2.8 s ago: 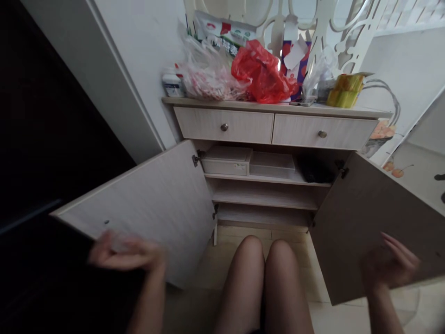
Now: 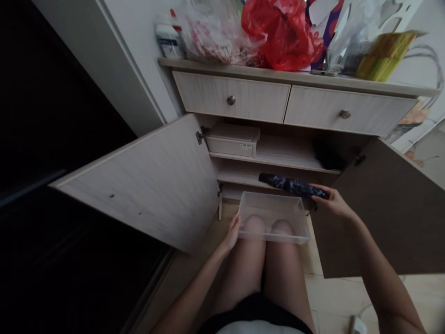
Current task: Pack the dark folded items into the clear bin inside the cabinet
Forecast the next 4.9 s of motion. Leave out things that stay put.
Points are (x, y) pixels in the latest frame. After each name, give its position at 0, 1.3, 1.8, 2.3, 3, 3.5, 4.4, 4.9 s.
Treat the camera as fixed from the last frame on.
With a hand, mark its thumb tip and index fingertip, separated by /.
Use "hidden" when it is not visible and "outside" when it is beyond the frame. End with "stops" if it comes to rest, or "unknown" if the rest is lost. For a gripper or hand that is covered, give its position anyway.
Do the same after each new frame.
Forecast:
navy folded umbrella: (324, 154) (321, 155) (301, 179) (273, 216) (270, 213) stops
black patterned folded umbrella: (334, 157) (334, 157) (334, 157) (334, 157) (331, 154) (326, 157) (274, 224) (273, 226)

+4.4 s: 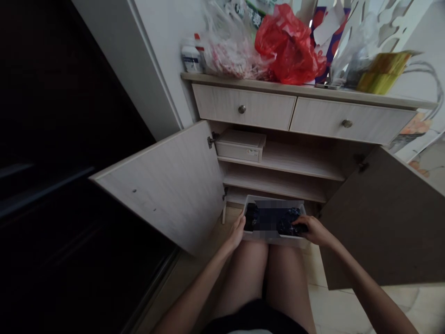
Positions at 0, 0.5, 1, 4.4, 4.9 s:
white plastic storage box: (241, 147) (241, 147) (240, 145) (281, 158) (280, 154)
left hand: (245, 213)/(246, 208) (246, 214)/(247, 210) (248, 157)/(248, 148) (258, 149)/(257, 157) (259, 159)/(257, 156)

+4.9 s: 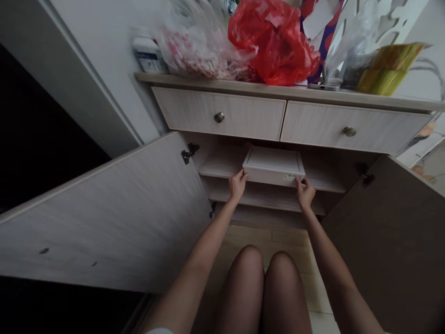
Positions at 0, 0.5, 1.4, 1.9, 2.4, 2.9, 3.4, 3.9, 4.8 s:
left cabinet door: (115, 223) (115, 223) (115, 223) (115, 223) (161, 228) (222, 199) (227, 189) stops
right cabinet door: (389, 243) (389, 243) (389, 243) (389, 243) (364, 231) (330, 214) (324, 200) (323, 195) (326, 199)
white plastic storage box: (273, 167) (274, 158) (274, 157) (274, 157) (274, 157) (274, 157) hidden hidden hidden
left hand: (249, 174)/(247, 170) (252, 160)/(252, 158) (244, 163)/(245, 164) (108, 246)/(94, 229) (118, 261)/(125, 254) (249, 207)/(251, 210) (268, 179)/(268, 183) (268, 173)/(269, 176) (265, 176)/(266, 171)
right hand: (298, 178)/(298, 180) (295, 163)/(296, 166) (299, 172)/(303, 168) unknown

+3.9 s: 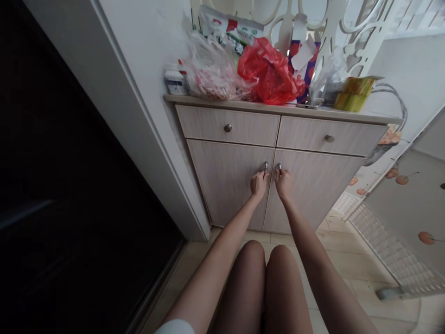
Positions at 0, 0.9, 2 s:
right hand: (277, 170)/(277, 174) (282, 175)/(287, 170) (277, 173)/(278, 171)

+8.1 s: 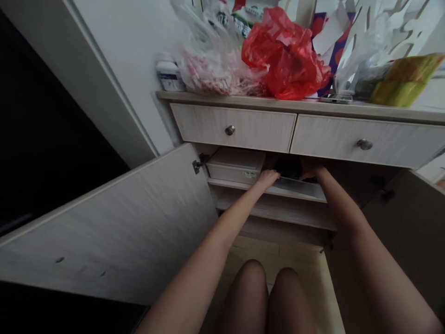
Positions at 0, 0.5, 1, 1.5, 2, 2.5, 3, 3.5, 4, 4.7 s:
left cabinet door: (129, 230) (129, 230) (129, 230) (129, 230) (145, 229) (181, 234) (231, 211) (237, 200) (238, 196) (236, 194)
right cabinet door: (403, 246) (403, 246) (403, 246) (403, 246) (403, 246) (374, 250) (336, 216) (332, 210) (333, 209) (338, 209)
left hand: (276, 179)/(278, 179) (272, 178)/(276, 178) (273, 178)/(277, 177) (258, 196)/(261, 185) (33, 272)/(48, 270) (131, 270)/(141, 265) (252, 225)/(255, 227) (275, 193)/(275, 192) (277, 185)/(277, 183) (278, 183)/(278, 183)

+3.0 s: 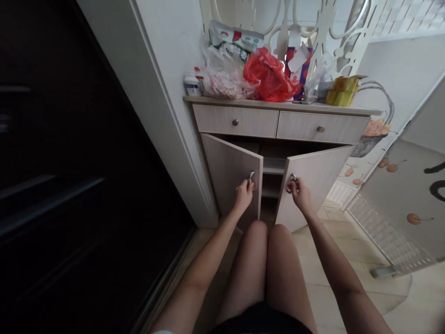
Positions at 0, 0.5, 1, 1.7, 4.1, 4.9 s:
left cabinet door: (235, 181) (239, 177) (238, 175) (238, 173) (238, 179) (202, 195)
right cabinet door: (311, 186) (308, 182) (308, 180) (309, 176) (310, 184) (339, 209)
left hand: (251, 184)/(253, 187) (266, 168)/(266, 169) (267, 164)/(267, 164) (268, 164)/(268, 164) (263, 172)/(264, 174) (183, 201)/(188, 205)
right hand: (291, 181)/(290, 183) (277, 163)/(276, 163) (274, 157)/(277, 158) (276, 159)/(277, 160) (282, 170)/(280, 174) (362, 220)/(358, 230)

